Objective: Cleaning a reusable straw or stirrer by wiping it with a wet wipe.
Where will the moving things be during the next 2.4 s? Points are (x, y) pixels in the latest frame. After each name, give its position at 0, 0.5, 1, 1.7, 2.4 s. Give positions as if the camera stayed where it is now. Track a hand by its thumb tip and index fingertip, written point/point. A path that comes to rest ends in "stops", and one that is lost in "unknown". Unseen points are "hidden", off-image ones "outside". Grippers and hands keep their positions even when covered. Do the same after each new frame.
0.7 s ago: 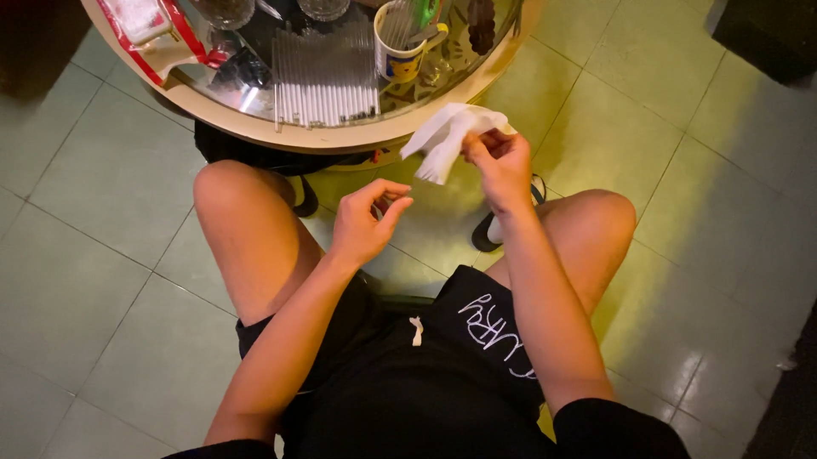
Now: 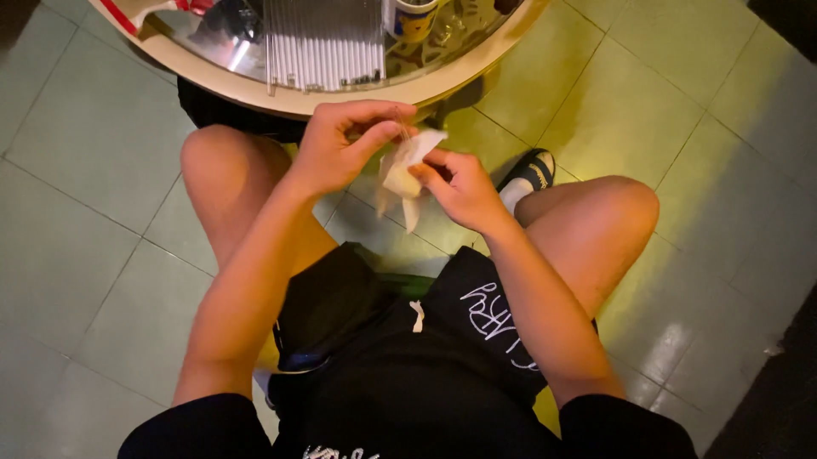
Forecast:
white wet wipe: (407, 171) (407, 180) (412, 174) (436, 166) (451, 112)
left hand: (391, 127)/(402, 107) (357, 105)/(352, 86) (354, 107)/(355, 98) (338, 98)/(341, 128) (433, 140)/(439, 139)
right hand: (414, 173)/(410, 171) (417, 173)/(415, 161) (427, 168)/(421, 158) (440, 154)/(429, 156) (459, 124)/(449, 132)

